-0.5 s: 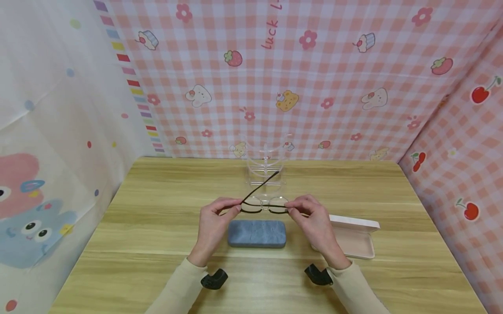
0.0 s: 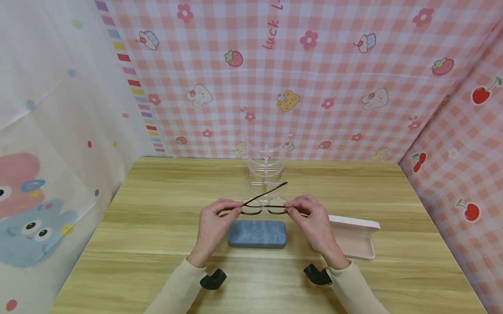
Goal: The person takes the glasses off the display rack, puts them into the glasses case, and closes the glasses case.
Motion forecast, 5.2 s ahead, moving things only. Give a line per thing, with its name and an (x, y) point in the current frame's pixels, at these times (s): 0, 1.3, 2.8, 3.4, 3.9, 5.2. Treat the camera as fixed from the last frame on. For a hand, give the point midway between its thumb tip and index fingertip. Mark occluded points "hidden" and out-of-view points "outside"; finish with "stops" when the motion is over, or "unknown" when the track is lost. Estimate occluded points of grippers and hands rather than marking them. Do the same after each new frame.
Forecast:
dark-framed eyeglasses: (264, 207) (271, 209) (313, 226) (334, 233) (343, 238) (345, 239)
left hand: (241, 204) (248, 209) (284, 218) (303, 225) (312, 227) (316, 228)
right hand: (283, 205) (290, 205) (337, 217) (355, 227) (362, 232) (364, 233)

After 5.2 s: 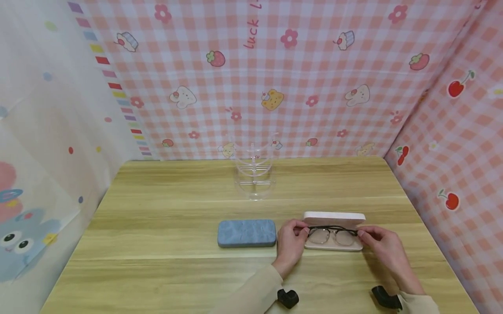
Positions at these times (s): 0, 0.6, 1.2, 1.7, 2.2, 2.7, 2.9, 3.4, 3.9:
left hand: (304, 225) (302, 227) (300, 226) (300, 213) (304, 211) (306, 213) (306, 214) (306, 219) (307, 222)
right hand: (351, 227) (349, 227) (359, 221) (356, 211) (350, 211) (348, 214) (347, 215) (348, 218) (348, 220)

